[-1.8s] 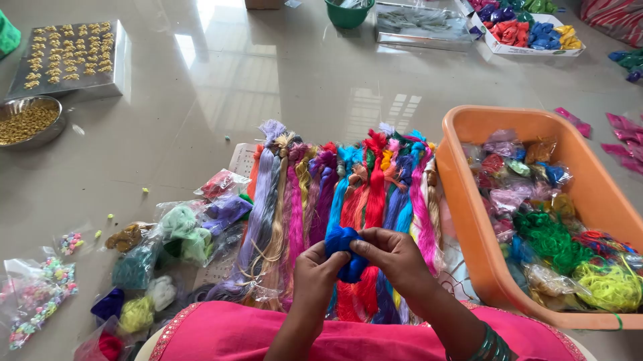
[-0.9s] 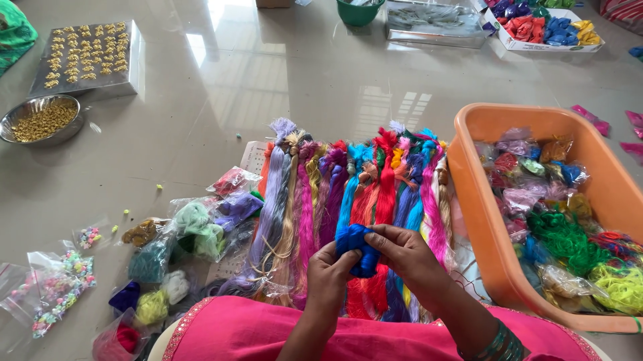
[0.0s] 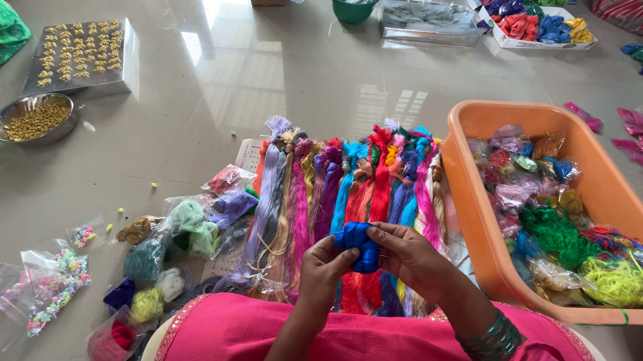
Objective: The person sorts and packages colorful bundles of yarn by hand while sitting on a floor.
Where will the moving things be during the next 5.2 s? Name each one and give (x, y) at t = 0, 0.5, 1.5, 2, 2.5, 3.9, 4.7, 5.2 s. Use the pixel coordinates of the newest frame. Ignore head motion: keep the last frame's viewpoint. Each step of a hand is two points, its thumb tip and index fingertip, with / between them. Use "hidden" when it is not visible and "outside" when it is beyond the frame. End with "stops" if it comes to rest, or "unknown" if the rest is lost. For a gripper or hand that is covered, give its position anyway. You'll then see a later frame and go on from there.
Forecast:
royal blue yarn bundle: (358, 246) (355, 242) (458, 246) (442, 251) (431, 247) (403, 240) (363, 262) (364, 263)
small clear zip bag: hidden hidden hidden hidden hidden (322, 240) (345, 241) (353, 248)
left hand: (355, 248)/(358, 240) (352, 247)/(341, 238) (135, 286)/(115, 267) unknown
right hand: (376, 228)/(361, 232) (371, 233)/(354, 232) (446, 226)/(442, 222) (430, 234)/(425, 232) (419, 233)/(413, 230) (378, 237)/(388, 229) (357, 244)/(352, 264) (359, 249)/(347, 242)

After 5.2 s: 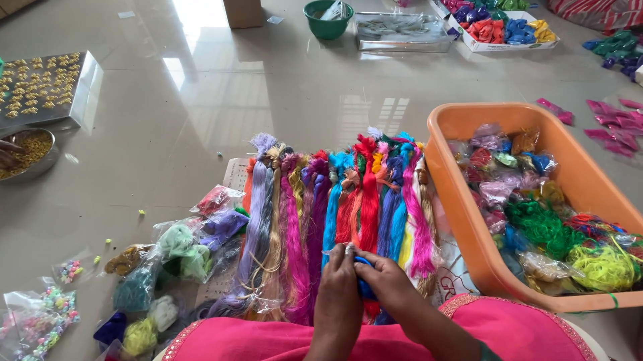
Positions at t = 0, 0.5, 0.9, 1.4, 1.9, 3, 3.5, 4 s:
royal blue yarn bundle: (364, 278) (358, 273) (359, 269) (358, 271) (337, 273) (352, 272) (369, 274) (371, 274)
small clear zip bag: (352, 263) (353, 266) (354, 264) (350, 265) (336, 270) (351, 268) (368, 267) (366, 269)
left hand: (350, 275)/(348, 244) (349, 280)/(345, 251) (352, 277)/(345, 251) (349, 275)/(346, 251) (330, 279)/(331, 253) (358, 269)/(359, 259) (342, 251)/(360, 253) (361, 265)/(367, 256)
right hand: (358, 264)/(345, 258) (348, 279)/(342, 266) (354, 282)/(352, 253) (349, 270)/(349, 256) (349, 291)/(346, 274) (374, 253)/(368, 251) (387, 234)/(381, 228) (384, 233)/(382, 227)

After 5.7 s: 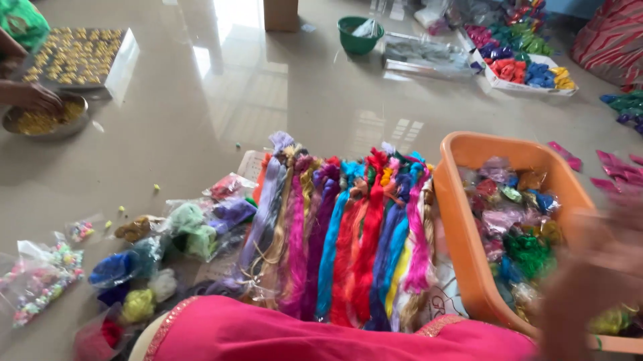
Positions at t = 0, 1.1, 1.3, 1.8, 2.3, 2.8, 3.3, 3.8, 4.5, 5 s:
empty clear plastic bag: hidden (82, 257) (238, 204) (314, 262) hidden hidden hidden (311, 339) stops
red yarn skein: (370, 236) (370, 236) (370, 236) (370, 236) (370, 236) (370, 236) (310, 180) (359, 241) (455, 340) outside
left hand: (82, 323)/(72, 307) (80, 290)/(71, 290) (230, 212)/(226, 209) (330, 266)/(326, 264) (337, 278)/(333, 271) (345, 271)/(334, 264) (347, 266)/(338, 258) (375, 260)/(347, 211) (379, 278)/(360, 246) (349, 275)/(354, 267)
right hand: (542, 234)/(543, 223) (589, 138)/outside (513, 123)/(560, 90) (390, 169)/(390, 166) (404, 166)/(406, 170) (383, 166)/(385, 163) (419, 164)/(412, 169) (404, 193)/(381, 204) (491, 191)/(474, 191) outside

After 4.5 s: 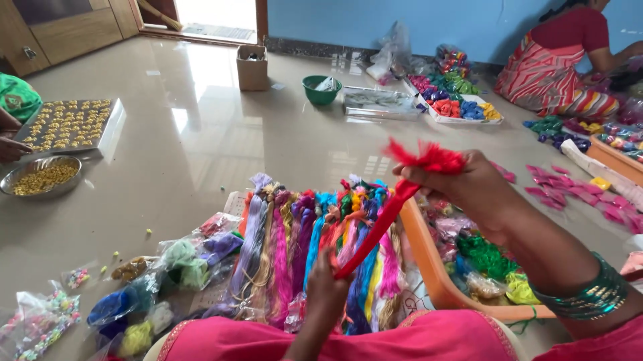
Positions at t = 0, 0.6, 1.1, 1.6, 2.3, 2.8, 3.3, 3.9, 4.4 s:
red yarn skein: (378, 229) (421, 178) (384, 220) (391, 210) (399, 203) (473, 310) (477, 270) (404, 230) (474, 343)
left hand: (352, 263)/(335, 238) (329, 272)/(333, 264) (385, 232)/(353, 173) (341, 279)/(339, 269) (355, 268)/(358, 279) (369, 317)/(362, 333) (354, 314)/(350, 326) (355, 275)/(357, 280) (377, 317)/(369, 333)
right hand: (411, 168)/(403, 172) (512, 59)/(504, 58) (392, 169)/(386, 171) (440, 130)/(435, 134) (452, 126)/(446, 132) unknown

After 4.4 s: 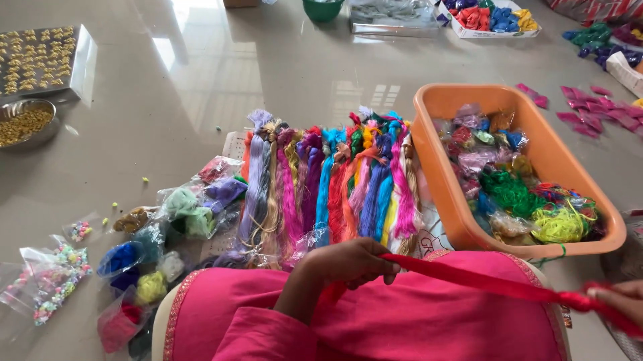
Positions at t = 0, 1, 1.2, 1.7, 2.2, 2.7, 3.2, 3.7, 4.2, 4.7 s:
red yarn skein: (487, 284) (437, 186) (413, 176) (341, 259) (359, 191) (343, 189) (320, 212) (324, 204) (318, 207) (325, 218)
left hand: (396, 267)/(388, 283) (338, 238)/(334, 254) (317, 227)/(313, 246) (267, 196)/(284, 189) (336, 219)/(352, 231) (333, 216)/(334, 223) (319, 201)/(331, 203) (327, 205)/(333, 208) (328, 208)/(332, 209) (327, 224)/(335, 221)
right hand: (616, 282)/(609, 275) (545, 135)/(524, 129) (521, 112)/(504, 111) (498, 242)/(482, 225) (386, 151)/(386, 148) (386, 180)/(377, 186) (349, 200)/(335, 206) (344, 206)/(333, 214) (345, 206)/(339, 208) (345, 208)/(343, 205)

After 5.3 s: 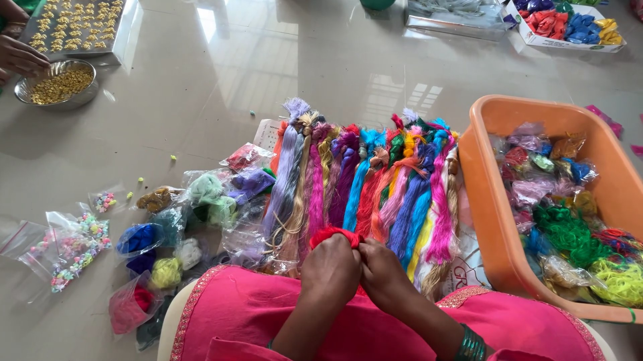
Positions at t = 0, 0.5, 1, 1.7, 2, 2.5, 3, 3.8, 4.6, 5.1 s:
red yarn skein: (335, 238) (350, 234) (353, 237) (366, 234) (372, 230) (373, 229) (386, 204) (342, 270) (433, 244) (438, 233)
left hand: (352, 251)/(344, 258) (349, 241)/(315, 228) (352, 246)/(350, 234) (352, 235)/(352, 232) (358, 238)/(356, 229) (359, 237)/(367, 235) (346, 218)/(346, 206) (341, 233)/(342, 236) (314, 194)/(325, 200) (310, 206)/(319, 225)
right hand: (351, 257)/(349, 256) (354, 248)/(359, 236) (350, 257)/(349, 239) (383, 229)/(373, 227) (405, 215)/(387, 215) (405, 218)/(394, 220) (415, 201)/(416, 211) (494, 256)/(484, 252) (516, 258)/(491, 236) (598, 221)/(580, 214)

